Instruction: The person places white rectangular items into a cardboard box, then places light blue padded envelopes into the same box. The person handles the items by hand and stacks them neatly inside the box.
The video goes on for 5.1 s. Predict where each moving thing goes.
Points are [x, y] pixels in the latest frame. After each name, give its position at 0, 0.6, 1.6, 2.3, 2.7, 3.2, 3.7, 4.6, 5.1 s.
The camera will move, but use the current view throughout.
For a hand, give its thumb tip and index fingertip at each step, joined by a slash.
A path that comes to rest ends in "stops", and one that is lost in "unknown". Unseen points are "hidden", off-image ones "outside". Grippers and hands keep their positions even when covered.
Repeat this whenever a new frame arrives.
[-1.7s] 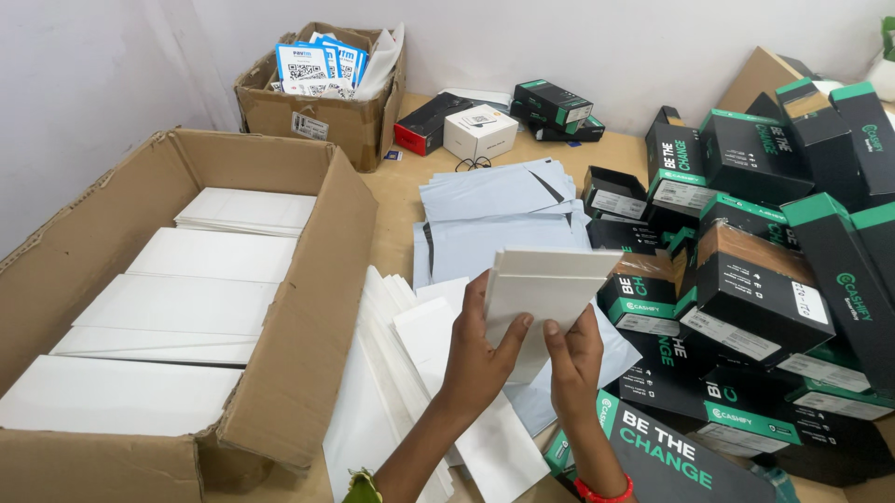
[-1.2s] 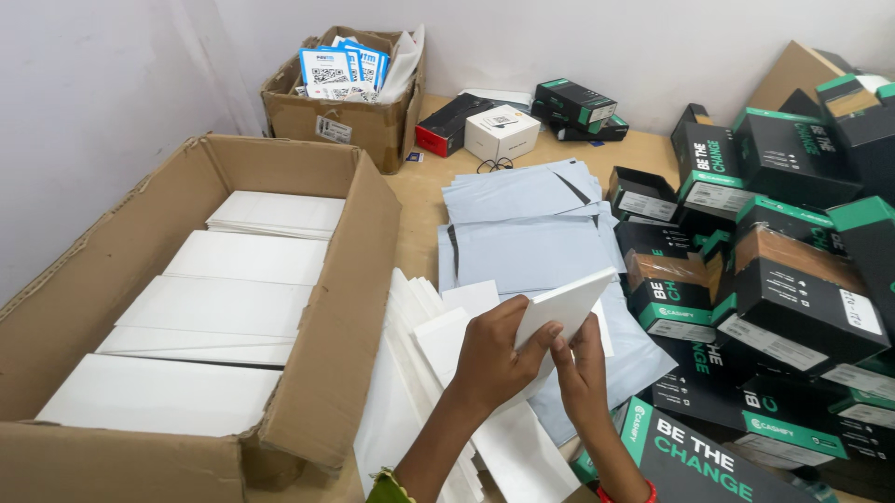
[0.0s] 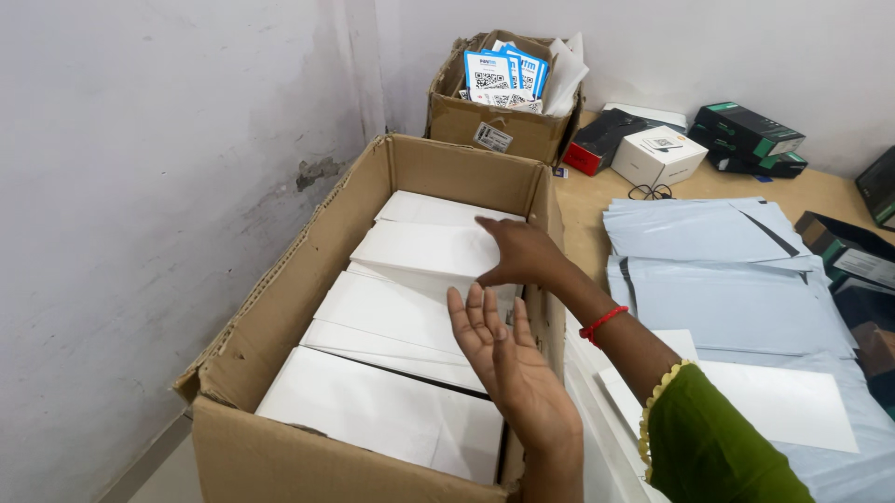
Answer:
stack of white rectangular cards: [625, 398] [625, 398] [625, 398] [625, 398] [625, 398] [625, 398] outside outside outside
stack of white rectangular cards: [601, 426] [601, 426] [601, 426] [601, 426] [601, 426] [601, 426] [627, 447] [667, 450] [716, 490]
left hand: [498, 330]/[453, 293] [494, 335]/[464, 300] [484, 346]/[463, 310] [481, 346]/[478, 323] [616, 322]/[625, 317] outside/[535, 465] outside/[626, 456] outside/[637, 419] [650, 477]/[587, 416]
right hand: [483, 287]/[479, 221] [429, 349]/[405, 308] [433, 386]/[397, 318] [520, 315]/[499, 266] [675, 496]/[691, 431] outside/[687, 431] [704, 499]/[743, 420] outside/[697, 417] [682, 488]/[696, 412]

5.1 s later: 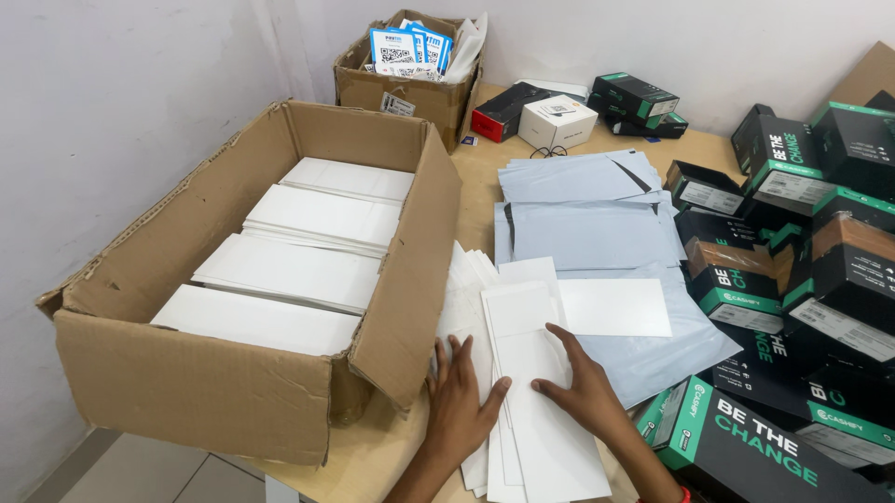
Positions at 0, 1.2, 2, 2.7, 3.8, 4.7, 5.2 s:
stack of white rectangular cards: [538, 384] [583, 336] [608, 343] [551, 341] [462, 327] [397, 171] [346, 171]
left hand: [507, 381]/[462, 339] [561, 426]/[534, 364] [561, 412]/[541, 336] [574, 415]/[515, 324] [517, 408]/[527, 372] [307, 254]/[299, 222] [328, 289]/[321, 261]
right hand: [533, 387]/[551, 327] [592, 347]/[657, 286] [590, 357]/[597, 338] [530, 404]/[559, 337] [519, 463]/[541, 335] [448, 221]/[463, 174] [376, 192]/[387, 151]

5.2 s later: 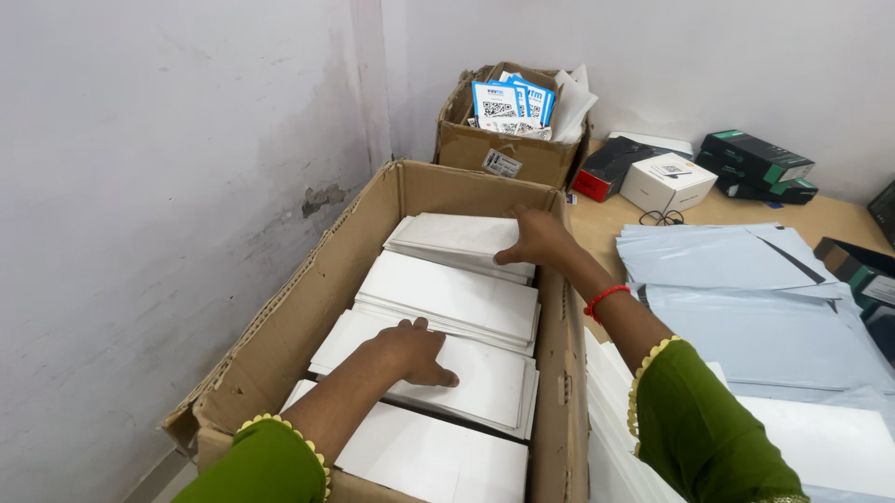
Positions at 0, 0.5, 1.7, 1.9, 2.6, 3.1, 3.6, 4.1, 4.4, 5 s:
stack of white rectangular cards: [468, 238] [454, 244] [515, 270] stops
stack of white rectangular cards: [615, 433] [615, 433] [615, 433] [597, 476] [636, 462] [657, 453] [653, 428] outside outside [684, 464]
left hand: [451, 382]/[432, 340] [452, 381]/[440, 342] outside outside/[550, 500] outside outside/[635, 436] outside/[662, 437] outside/[701, 451] [652, 471]/[597, 428] [627, 457]/[593, 418]
right hand: [498, 261]/[508, 213] [509, 267]/[508, 217] [687, 482]/[709, 433] [665, 477]/[696, 447] outside outside outside/[743, 500] outside/[744, 466] outside/[711, 481] outside/[690, 493]

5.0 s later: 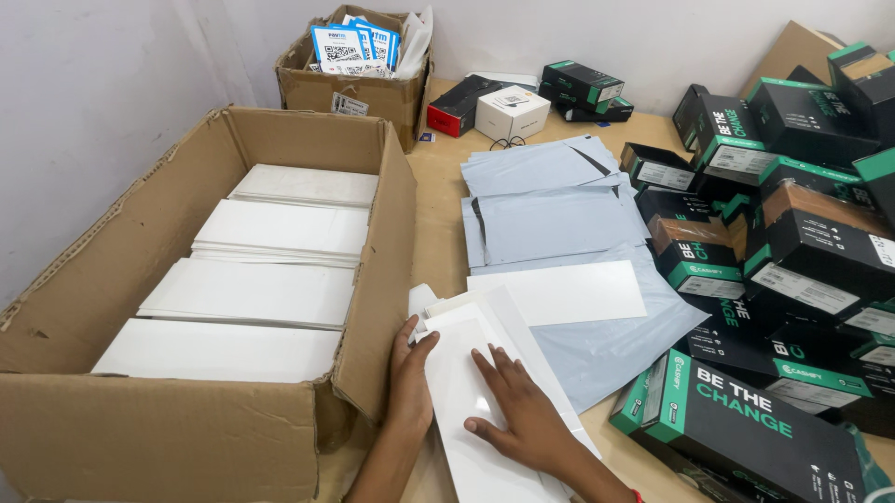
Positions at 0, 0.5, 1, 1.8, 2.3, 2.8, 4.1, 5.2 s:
stack of white rectangular cards: [478, 398] [478, 405] [481, 400] [552, 337] [512, 354] [433, 360] [296, 175] [297, 175]
left hand: [433, 334]/[420, 315] [447, 350]/[412, 314] [434, 343]/[400, 309] [508, 381]/[503, 352] [510, 408]/[437, 345] [485, 417]/[464, 341] [278, 258]/[274, 248] [269, 232]/[265, 229]
right hand: [465, 422]/[479, 352] [461, 415]/[486, 345] [485, 397]/[531, 315] [535, 364]/[538, 355] [495, 404]/[496, 387] [492, 478]/[483, 382] [351, 196]/[344, 160] [333, 184]/[333, 169]

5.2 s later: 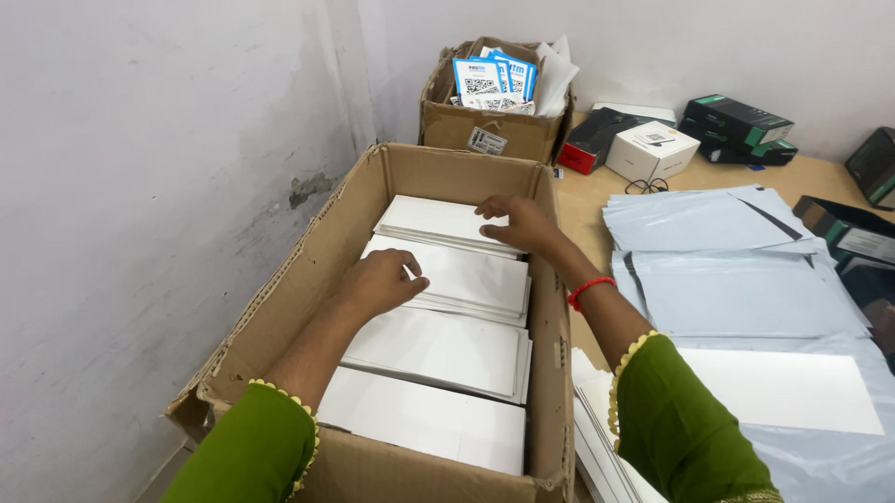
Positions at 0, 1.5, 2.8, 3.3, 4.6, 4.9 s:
stack of white rectangular cards: [447, 221] [466, 225] stops
left hand: [423, 283]/[413, 276] outside/[613, 472] outside/[597, 493] outside outside/[781, 475] [724, 494]/[724, 449]
right hand: [481, 231]/[479, 214] [716, 502]/[745, 435] outside outside [761, 485]/[723, 466] outside/[744, 459]

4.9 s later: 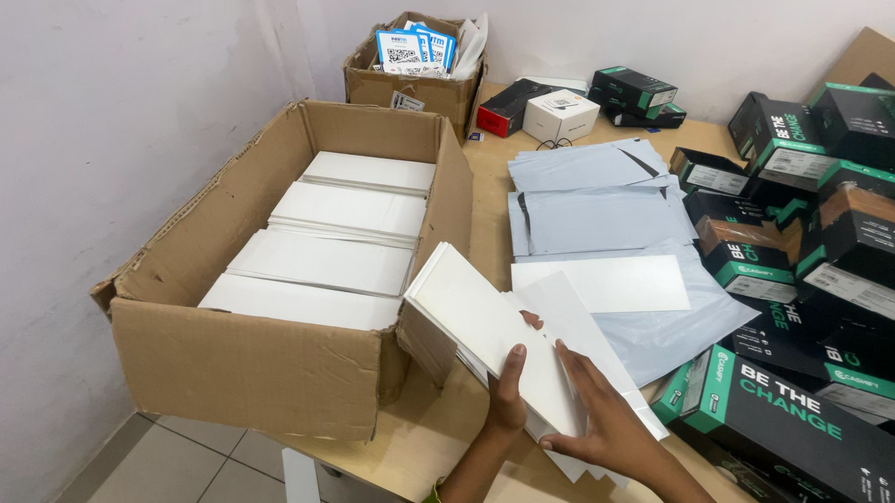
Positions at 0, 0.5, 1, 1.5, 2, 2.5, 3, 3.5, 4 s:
stack of white rectangular cards: [489, 333] [467, 233] [323, 246] [324, 261] [332, 260] stops
stack of white rectangular cards: [552, 440] [552, 440] [552, 440] [552, 440] [552, 440] [552, 440] [565, 367] [606, 379] [689, 404]
left hand: [521, 352]/[534, 327] [434, 316]/[407, 301] [420, 331]/[401, 352] [416, 335]/[401, 345] [408, 334]/[395, 346] [481, 455]/[467, 415] [471, 438]/[469, 405] [483, 437]/[470, 402] [557, 456]/[526, 416]
right hand: [542, 440]/[558, 340] [513, 340]/[554, 239] [370, 282]/[367, 207] [392, 310]/[367, 247] [370, 269]/[356, 222] [569, 375]/[582, 323] [519, 431]/[537, 364] [523, 449]/[518, 378] [564, 415]/[573, 339]

